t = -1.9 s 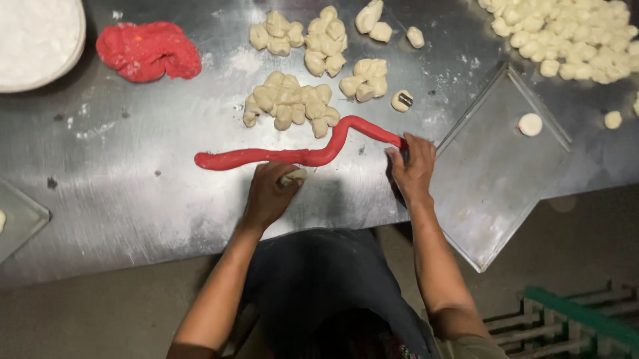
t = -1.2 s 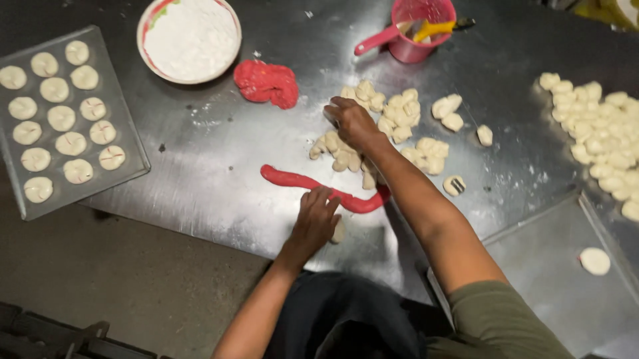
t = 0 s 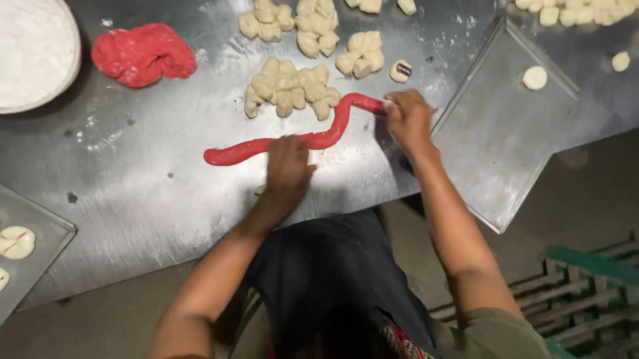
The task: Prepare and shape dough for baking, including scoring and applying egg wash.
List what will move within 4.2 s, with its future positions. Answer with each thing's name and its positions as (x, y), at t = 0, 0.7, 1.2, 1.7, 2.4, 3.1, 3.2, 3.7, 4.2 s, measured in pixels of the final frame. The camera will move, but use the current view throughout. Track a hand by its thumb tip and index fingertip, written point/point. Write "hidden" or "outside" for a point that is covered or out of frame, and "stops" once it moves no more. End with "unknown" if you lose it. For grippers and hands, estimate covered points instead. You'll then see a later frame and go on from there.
red dough rope: (312, 142) (292, 154) (285, 146) (295, 143) (281, 144) (269, 147) (263, 143) (273, 148) (284, 138)
pale dough piece: (261, 189) (261, 189) (262, 188) (269, 199) (257, 199) (257, 199) (248, 192) (317, 178) (369, 126)
left hand: (313, 169)/(303, 144) (349, 179)/(341, 138) (270, 194)/(255, 180) (272, 205)/(261, 187) (183, 175)/(167, 165) (220, 188)/(202, 177) (244, 190)/(221, 178) (318, 179)/(302, 162) (361, 124)/(359, 118)
right hand: (389, 105)/(388, 98) (351, 153)/(350, 125) (384, 158)/(382, 139) (375, 139)/(381, 132) (372, 140)/(372, 125) (369, 147)/(366, 124) (366, 147)/(364, 127) (363, 141)/(364, 128) (405, 131)/(402, 127)

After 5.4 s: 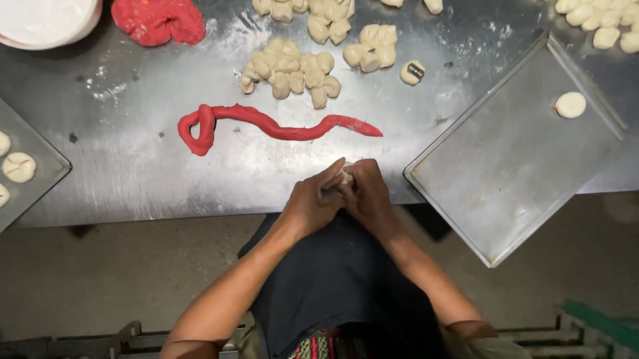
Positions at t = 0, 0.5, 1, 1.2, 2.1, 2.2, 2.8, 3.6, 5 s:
pale dough piece: (345, 176) (337, 168) (335, 165) (339, 163) (542, 146) (539, 143) (533, 132) (553, 123) (553, 123)
pale dough piece: hidden hidden hidden hidden (270, 84) (269, 87) (259, 76) (94, 44) (407, 121)
left hand: (337, 193)/(340, 160) (246, 169)/(251, 151) (261, 149)/(261, 139) (273, 101)/(265, 83) (270, 89)/(258, 77) (269, 94)/(257, 82) (261, 86)/(252, 72) (128, 76)/(115, 55) (401, 137)/(396, 112)
right hand: (344, 186)/(346, 168) (343, 163)/(342, 156) (327, 125)/(355, 98) (339, 134)/(355, 111) (552, 148)/(560, 142) (548, 144)/(560, 136) (531, 125)/(529, 121) (383, 100)/(381, 88) (413, 137)/(403, 125)

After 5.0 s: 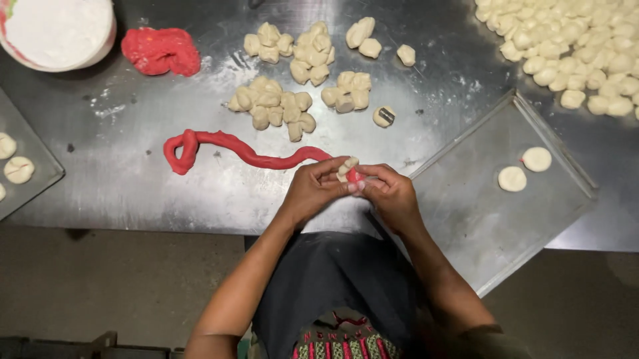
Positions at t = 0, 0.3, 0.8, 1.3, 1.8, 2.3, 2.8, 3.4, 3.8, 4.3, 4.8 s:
red dough rope: (245, 153) (245, 153) (245, 153) (245, 153) (245, 153) (245, 153) (245, 153) (245, 153) (245, 153) (278, 152) (290, 156)
pale dough piece: (348, 171) (350, 196) (348, 196) (311, 201) (304, 205) (320, 213) (448, 228) (516, 200) stops
pale dough piece: hidden hidden hidden hidden hidden hidden (247, 139) (291, 166) (274, 155) (306, 171) (347, 162)
left hand: (350, 183)/(350, 160) (354, 203)/(356, 181) (338, 210)/(344, 190) (293, 202)/(304, 186) (221, 195)/(229, 181) (271, 130)/(264, 112) (248, 139)/(242, 128) (285, 165)/(284, 156) (271, 160)/(272, 147) (308, 173)/(309, 156) (348, 157)/(349, 156)
right hand: (364, 183)/(358, 171) (360, 197)/(355, 178) (348, 199)/(351, 186) (322, 207)/(322, 203) (320, 167)/(351, 150) (325, 209)/(334, 200) (461, 234)/(452, 222) (498, 209)/(511, 197) (441, 181)/(443, 173) (354, 165)/(358, 157) (411, 174)/(409, 170)

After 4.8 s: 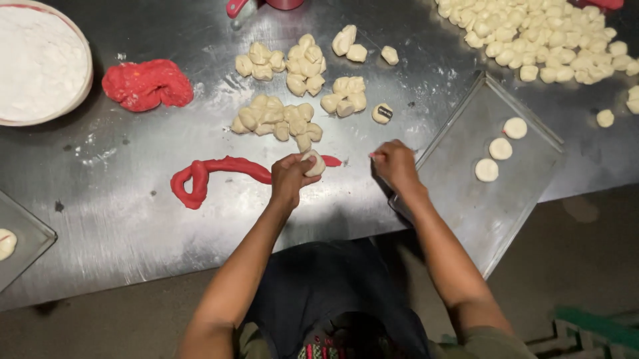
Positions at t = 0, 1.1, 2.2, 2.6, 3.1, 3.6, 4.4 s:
red dough rope: (256, 171) (216, 179) (244, 166) stops
pale dough piece: (313, 164) (288, 161) (365, 198) (318, 213) (309, 213) (312, 202) (351, 212)
left hand: (312, 159)/(313, 158) (290, 167)/(286, 155) (362, 201)/(364, 186) (322, 220)/(320, 200) (284, 237)/(296, 198) (210, 231)/(212, 209) (259, 111)/(240, 96)
right hand: (376, 161)/(374, 158) (309, 177)/(311, 173) (372, 190)/(364, 181) (329, 218)/(329, 205) (322, 218)/(319, 210) (329, 200)/(328, 188) (357, 213)/(356, 204)

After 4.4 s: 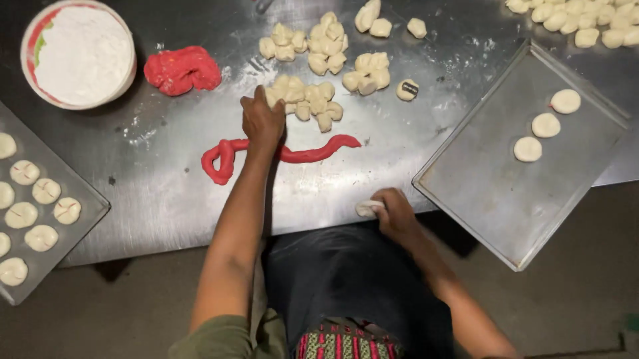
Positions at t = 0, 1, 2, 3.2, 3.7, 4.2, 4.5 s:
pale dough piece: (369, 207) (507, 190) (491, 170) stops
pale dough piece: (268, 96) (257, 138) (166, 170) (289, 151) (338, 149) (332, 167) (310, 188)
left hand: (280, 106)/(263, 92) (264, 136)/(258, 130) (168, 178)/(165, 162) (284, 146)/(287, 144) (343, 160)/(336, 139) (334, 171)/(330, 155) (313, 194)/(311, 177)
right hand: (377, 209)/(376, 199) (493, 205)/(505, 190) (324, 147)/(323, 135) (350, 129)/(347, 122) (344, 155)/(340, 131) (341, 169)/(337, 154) (319, 182)/(318, 177)

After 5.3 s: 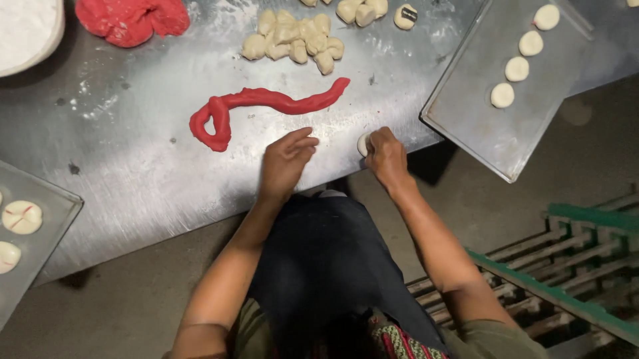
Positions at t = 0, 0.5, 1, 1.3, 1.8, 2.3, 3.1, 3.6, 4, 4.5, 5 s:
pale dough piece: (365, 145) (381, 153) (396, 161) (492, 159) (512, 150) (496, 129) stops
pale dough piece: hidden hidden hidden (295, 65) (283, 62) (302, 112) (335, 101) (401, 99) (418, 124) (413, 120) (405, 129)
left hand: (313, 152)/(312, 132) (291, 170)/(293, 158) (316, 69)/(311, 53) (319, 67)/(322, 57) (274, 60)/(278, 52) (304, 118)/(293, 102) (338, 98)/(333, 92) (401, 112)/(395, 88) (417, 123)/(413, 110) (422, 131)/(417, 109) (403, 141)/(411, 120)
right hand: (376, 146)/(373, 141) (353, 118)/(378, 86) (408, 159)/(409, 147) (507, 163)/(492, 152) (504, 160)/(513, 148) (433, 109)/(432, 99) (355, 108)/(356, 101) (423, 110)/(413, 99) (428, 118)/(413, 108) (417, 123)/(414, 104) (397, 137)/(406, 121)

